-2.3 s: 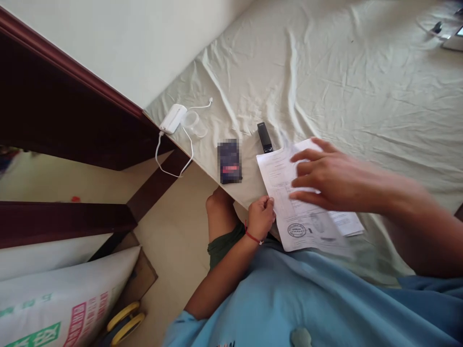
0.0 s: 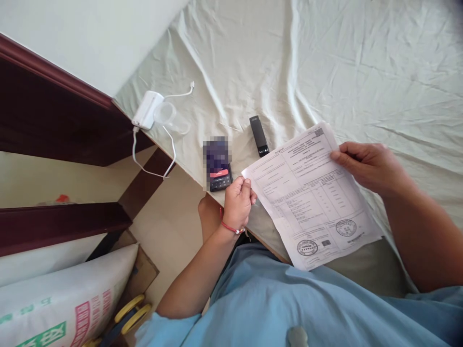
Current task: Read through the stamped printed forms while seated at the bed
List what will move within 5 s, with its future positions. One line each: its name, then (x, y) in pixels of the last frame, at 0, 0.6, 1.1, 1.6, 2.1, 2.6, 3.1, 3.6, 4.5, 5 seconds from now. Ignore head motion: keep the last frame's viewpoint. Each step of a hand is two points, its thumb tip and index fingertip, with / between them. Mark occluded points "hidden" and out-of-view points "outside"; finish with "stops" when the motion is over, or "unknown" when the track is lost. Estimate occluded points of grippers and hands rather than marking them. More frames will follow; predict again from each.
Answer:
stack of stamped printed forms: (310, 198) (314, 200) (314, 195) (313, 191) (316, 198) (314, 200) (311, 198) (311, 199) (319, 209) (311, 212)
left hand: (254, 176)/(248, 190) (261, 173)/(252, 191) (256, 167)/(256, 170) (257, 161)/(259, 161) (261, 164)/(263, 168) (260, 164)/(262, 166) (261, 161)/(257, 160) (259, 159)/(260, 160) (266, 167)/(267, 169) (257, 172)/(257, 176)
right hand: (330, 154)/(338, 167) (331, 153)/(337, 166) (319, 143)/(328, 154) (325, 142)/(330, 152) (321, 134)/(313, 131) (312, 136)/(309, 142) (313, 134)/(309, 140) (288, 133)/(267, 130) (285, 140)/(268, 136) (303, 151)/(298, 157)

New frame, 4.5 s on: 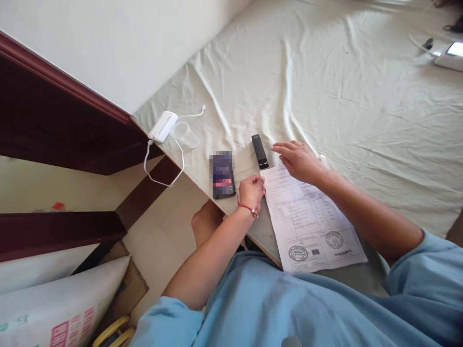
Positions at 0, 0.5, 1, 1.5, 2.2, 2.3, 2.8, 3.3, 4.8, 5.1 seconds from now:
stack of stamped printed forms: (311, 215) (305, 218) (298, 217) (296, 211) (296, 206) stops
left hand: (264, 177)/(266, 179) (257, 182)/(257, 185) (258, 197)/(256, 208) (257, 198)/(255, 209) (260, 198)/(256, 213) (260, 199)/(255, 213) (261, 195)/(257, 208) stops
right hand: (281, 155)/(267, 151) (296, 164)/(292, 169) (291, 159)/(288, 159) (311, 166)/(305, 159) (315, 171)/(315, 179) stops

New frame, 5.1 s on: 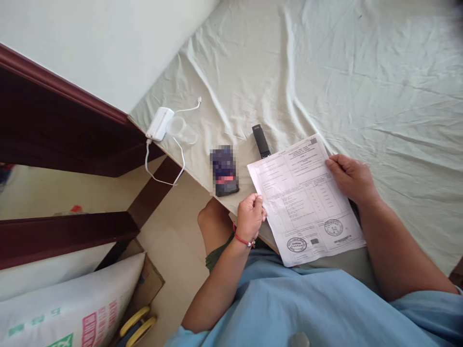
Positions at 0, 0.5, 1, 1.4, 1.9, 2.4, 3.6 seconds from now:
left hand: (265, 193)/(262, 206) (264, 193)/(263, 204) (264, 193)/(263, 204) (268, 194)/(266, 204) (271, 202)/(271, 208) (269, 202)/(269, 212) (264, 207)/(265, 215)
right hand: (327, 163)/(325, 168) (327, 163)/(325, 168) (326, 162)/(325, 166) (327, 162)/(330, 164) (332, 157)/(337, 161) (329, 159)/(334, 161) (322, 167)/(323, 166)

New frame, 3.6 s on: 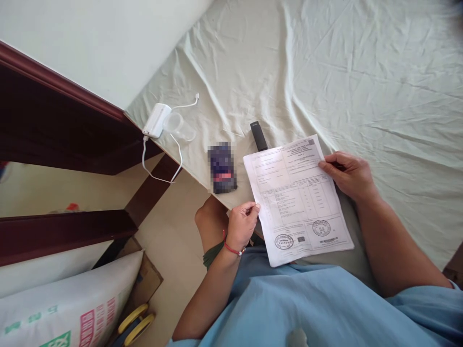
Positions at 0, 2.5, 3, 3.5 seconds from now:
stack of stamped printed forms: (297, 200) (290, 219) (294, 212) (298, 206)
right hand: (319, 164)/(320, 164) (345, 265)/(305, 261) (330, 155)/(325, 157) (319, 165)/(329, 171)

